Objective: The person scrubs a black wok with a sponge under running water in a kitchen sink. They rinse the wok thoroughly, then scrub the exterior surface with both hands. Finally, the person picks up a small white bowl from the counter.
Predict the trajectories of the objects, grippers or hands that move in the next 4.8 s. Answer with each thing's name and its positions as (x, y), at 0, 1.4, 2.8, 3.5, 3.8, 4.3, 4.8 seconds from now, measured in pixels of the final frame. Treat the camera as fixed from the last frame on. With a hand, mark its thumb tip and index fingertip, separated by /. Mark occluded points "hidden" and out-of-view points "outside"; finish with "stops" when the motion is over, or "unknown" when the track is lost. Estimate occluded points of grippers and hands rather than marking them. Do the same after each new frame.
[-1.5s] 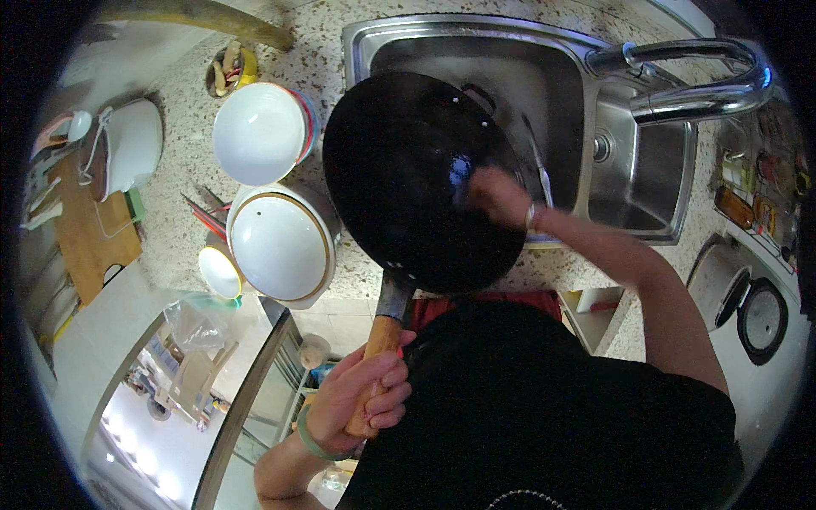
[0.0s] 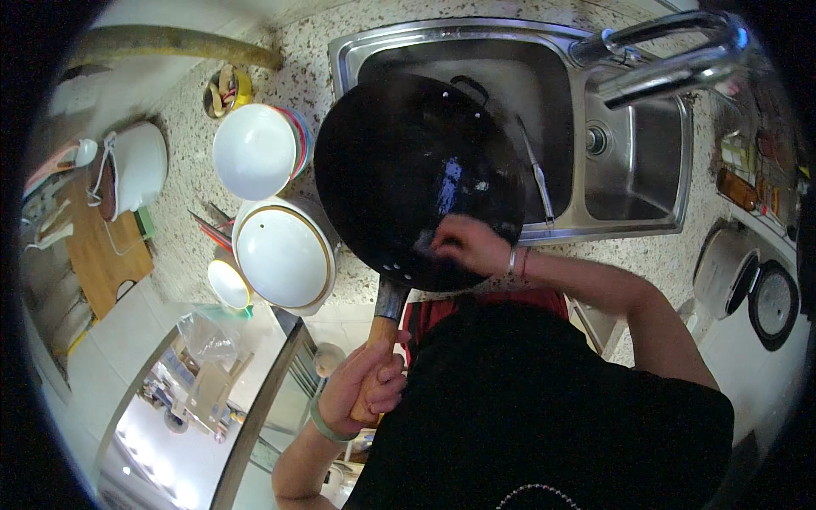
black wok with wooden handle: (418, 182) (483, 205) (448, 194) (461, 193) (458, 192) (454, 186) (461, 194)
steel wool scrubber: (426, 242) (597, 163) (471, 208) (493, 120) (432, 247) (461, 205) (494, 89)
left hand: (381, 342)/(408, 335) (378, 362)/(368, 313) (403, 331)/(385, 300) (412, 335)/(395, 303) (416, 339)/(395, 308) (408, 332)/(401, 312) (424, 342)/(402, 319)
right hand: (448, 241)/(446, 234) (602, 168)/(599, 159) (489, 214)/(487, 208) (494, 141)/(493, 141) (456, 243)/(450, 242) (477, 207)/(479, 203) (483, 87)/(486, 87)

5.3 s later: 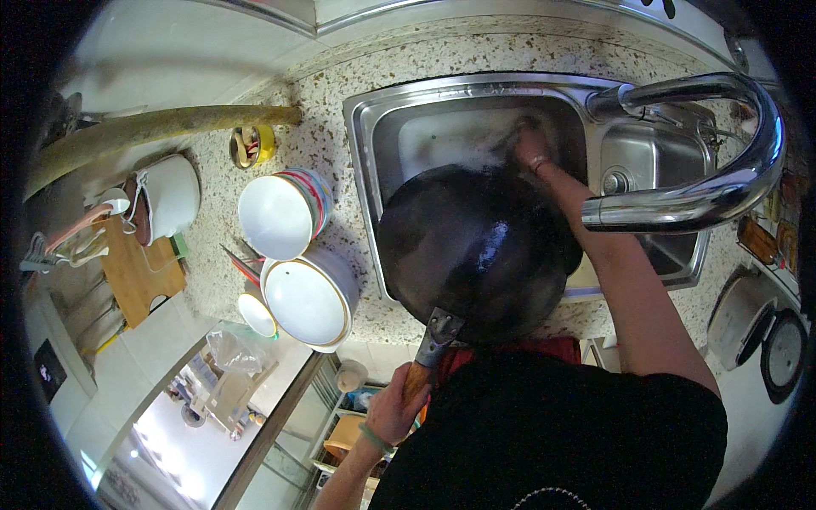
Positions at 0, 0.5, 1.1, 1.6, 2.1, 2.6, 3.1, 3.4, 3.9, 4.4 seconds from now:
black wok with wooden handle: (474, 252) (475, 244) (468, 244) (489, 255) (478, 239) (479, 229) (474, 225) (470, 225) stops
steel wool scrubber: (523, 127) (465, 219) (493, 209) (530, 224) (518, 245) (539, 248) (543, 242) (544, 239) (529, 216) (512, 195)
left hand: (429, 390)/(411, 366) (429, 373)/(422, 362) (431, 362)/(419, 354) (424, 352)/(413, 346) (414, 351)/(407, 343) (413, 345)/(407, 337) (413, 344)/(404, 338) (413, 346)/(405, 340) (411, 345)/(407, 340) (417, 346)/(414, 342)
right hand: (507, 144)/(506, 130) (478, 226)/(467, 207) (512, 234)/(506, 213) (533, 251)/(530, 226) (517, 272)/(521, 246) (528, 269)/(541, 248) (538, 260)/(549, 241) (534, 255)/(549, 236) (519, 241)/(537, 214) (514, 220)/(517, 194)

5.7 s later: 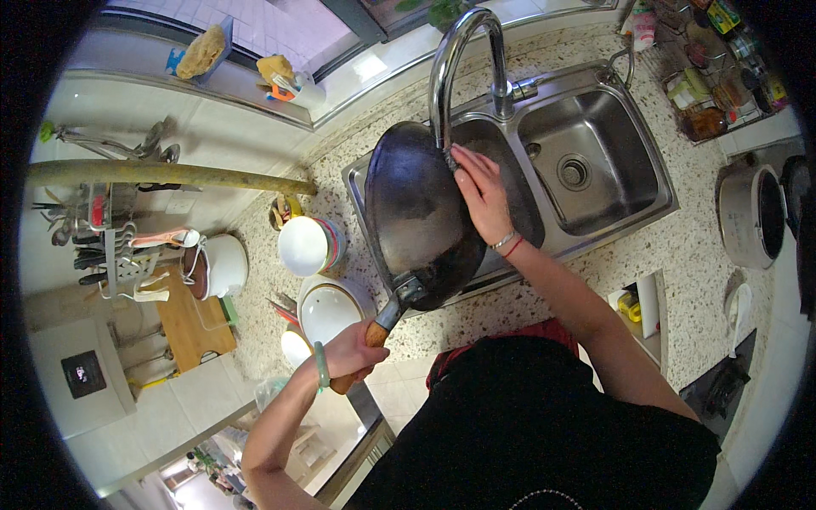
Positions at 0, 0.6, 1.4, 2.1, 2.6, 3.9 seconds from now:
black wok with wooden handle: (423, 214) (456, 216) (451, 219) (452, 212) (452, 210) (459, 210)
steel wool scrubber: (453, 158) (440, 160) (425, 161) (409, 206) hidden (454, 127)
left hand: (391, 356)/(383, 344) (392, 322)/(390, 307) (406, 325)/(404, 312) (410, 327)/(411, 314) (410, 332)/(409, 315) (411, 321)/(412, 306)
right hand: (458, 176)/(457, 153) (418, 208)/(416, 203) (429, 173)/(426, 157) (414, 225)/(405, 194) (414, 210)/(402, 194) (457, 135)/(456, 124)

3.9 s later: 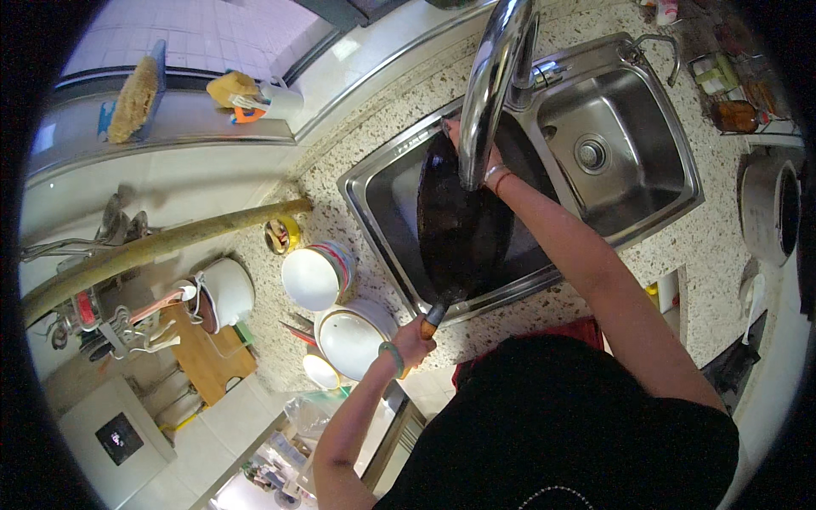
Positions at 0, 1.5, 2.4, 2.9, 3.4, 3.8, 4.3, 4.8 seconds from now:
black wok with wooden handle: (464, 217) (457, 217) (444, 228) stops
steel wool scrubber: (446, 127) hidden hidden (440, 174) (447, 167) (447, 143) hidden hidden
left hand: (434, 344)/(432, 326) (432, 349)/(427, 334) (429, 353)/(425, 332) (428, 355)/(424, 334) (431, 344)/(421, 336) (430, 343)/(422, 332) (429, 345)/(422, 337) (426, 350)/(420, 339)
right hand: (452, 137)/(448, 123) (425, 260)/(402, 243) (457, 202)/(449, 180) (452, 185)/(444, 168) (454, 176)/(450, 157) (457, 144)/(450, 139) (434, 166)/(424, 156) (428, 218)/(419, 195)

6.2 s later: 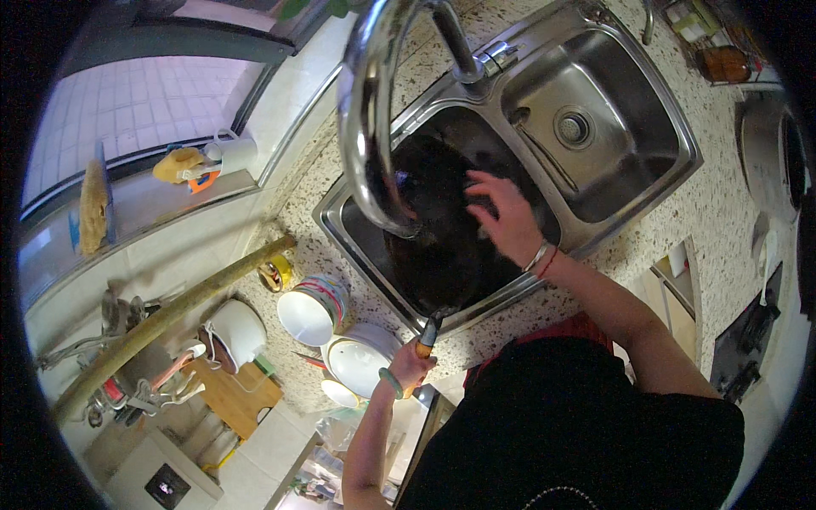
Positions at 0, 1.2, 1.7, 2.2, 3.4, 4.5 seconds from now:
right hand: (475, 211)/(474, 192) (437, 196)/(432, 170) (440, 174)/(435, 158) (454, 158)/(450, 156) (437, 184)/(427, 170) (421, 185)/(419, 168)

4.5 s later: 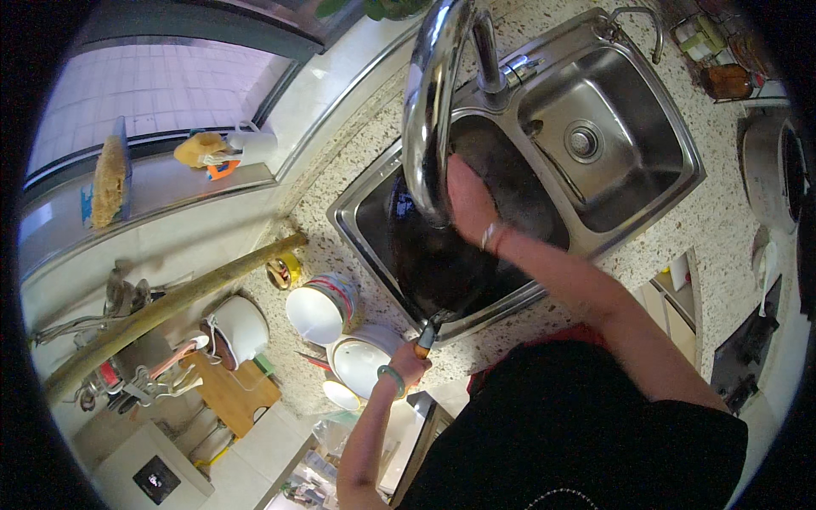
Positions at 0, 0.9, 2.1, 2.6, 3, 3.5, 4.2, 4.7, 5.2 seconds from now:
black wok with wooden handle: (442, 237) (451, 240) (447, 233) (442, 243) (458, 231) (450, 234) (450, 238) (452, 236) (454, 230)
right hand: (440, 188)/(438, 172) (489, 164)/(487, 163) (467, 169)/(458, 160) (468, 177)/(462, 168) (500, 171)/(503, 165) (424, 258)/(411, 236) (425, 212)/(417, 189) (415, 263)/(399, 232) (417, 310)/(394, 292)

